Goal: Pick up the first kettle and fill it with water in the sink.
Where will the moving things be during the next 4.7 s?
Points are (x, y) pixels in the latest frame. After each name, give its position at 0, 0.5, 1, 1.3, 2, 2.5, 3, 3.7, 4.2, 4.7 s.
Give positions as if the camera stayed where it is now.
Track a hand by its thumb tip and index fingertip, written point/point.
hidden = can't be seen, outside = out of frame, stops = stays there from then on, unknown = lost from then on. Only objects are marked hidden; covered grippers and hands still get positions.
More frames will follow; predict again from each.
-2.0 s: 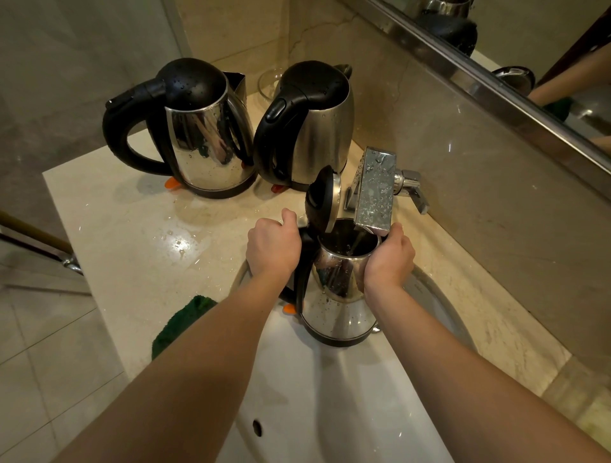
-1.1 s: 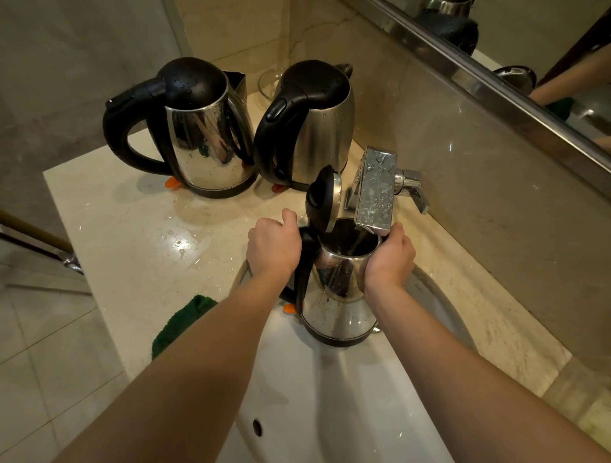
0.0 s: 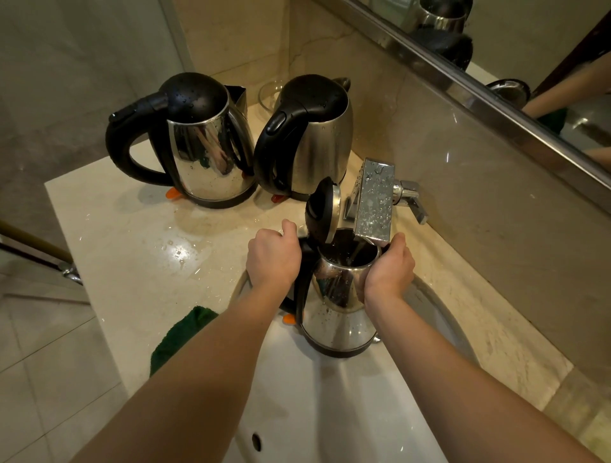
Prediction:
right hand: (400, 238)/(379, 248) (405, 238)/(379, 256) (407, 238)/(381, 257) (406, 240)/(385, 259) (429, 241)/(393, 247) (451, 215)/(423, 215) (444, 212)/(417, 212) (443, 212)/(418, 214) (439, 214)/(414, 215) (435, 214)/(412, 218)

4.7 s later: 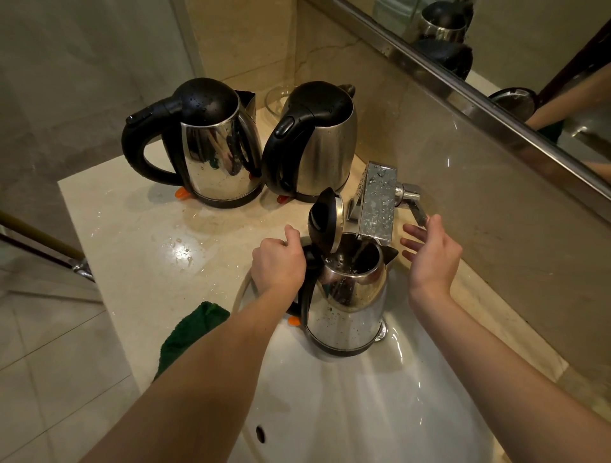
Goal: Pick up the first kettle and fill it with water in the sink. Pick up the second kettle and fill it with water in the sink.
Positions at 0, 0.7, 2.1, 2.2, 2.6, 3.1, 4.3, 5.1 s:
shiny steel kettle with black lid and orange switch: (343, 297) (345, 299) (334, 314) (321, 305) (247, 274) (215, 243) (116, 178) (116, 167)
left hand: (286, 223)/(295, 260) (285, 225)/(294, 262) (257, 223)/(254, 260) (237, 211)/(230, 251) (131, 160)/(129, 209) (36, 141)/(51, 195) outside outside
right hand: (436, 215)/(413, 219) (417, 250)/(388, 253) (425, 275)/(383, 282) (413, 268)/(367, 276) (266, 166)/(305, 159) (203, 122)/(262, 166) (64, 64)/(83, 103) (51, 39)/(99, 77)

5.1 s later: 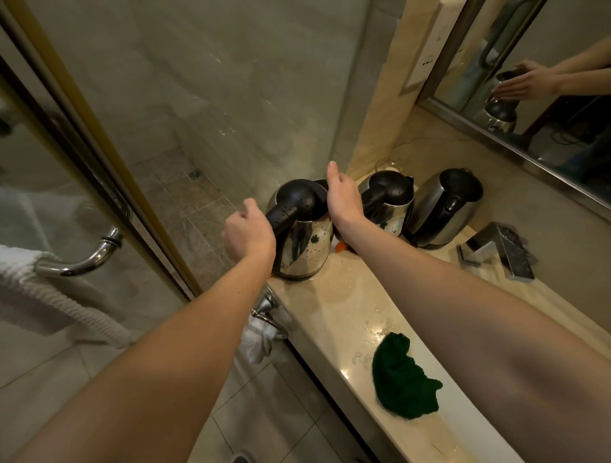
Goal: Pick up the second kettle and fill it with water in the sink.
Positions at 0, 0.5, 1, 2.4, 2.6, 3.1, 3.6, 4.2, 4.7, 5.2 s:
shiny steel kettle with black lid and orange switch: (300, 231) (285, 231) stops
shiny steel kettle with black lid and orange switch: (386, 202) (386, 202) (386, 214) (457, 295) (490, 321) (528, 352) (493, 344) (492, 316) (491, 317) (484, 317)
left hand: (247, 194)/(264, 217) (369, 166)/(354, 189) (371, 179)/(356, 194) (474, 245)/(456, 251) (514, 274)/(498, 278) (532, 306)/(519, 311) (464, 278)/(454, 308) (452, 258)/(454, 287) (452, 258)/(455, 284) (443, 260)/(451, 288)
right hand: (337, 162)/(330, 176) (411, 205)/(414, 205) (418, 210)/(422, 200) (561, 269)/(502, 276) (605, 298)/(544, 299) outside/(584, 322) (561, 295)/(524, 296) (554, 261)/(525, 257) (552, 260)/(524, 257) (545, 261)/(514, 260)

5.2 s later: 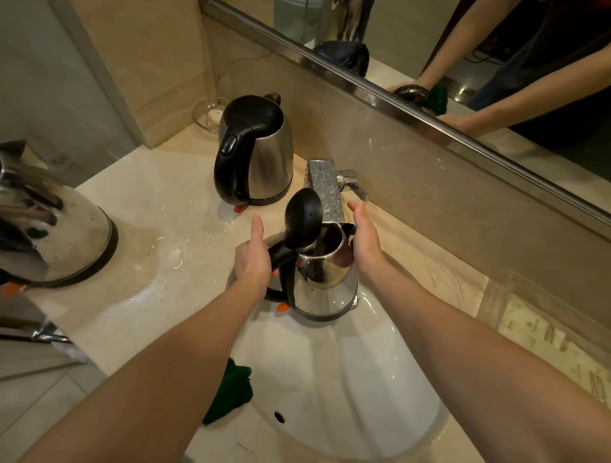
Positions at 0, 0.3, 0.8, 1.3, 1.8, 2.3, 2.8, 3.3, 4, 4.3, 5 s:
left hand: (254, 218)/(276, 248) (256, 225)/(268, 256) stops
right hand: (359, 195)/(344, 200) (357, 213)/(345, 217) (353, 218)/(338, 226) (353, 228)/(335, 242) (353, 229)/(337, 243) (354, 227)/(340, 245) stops

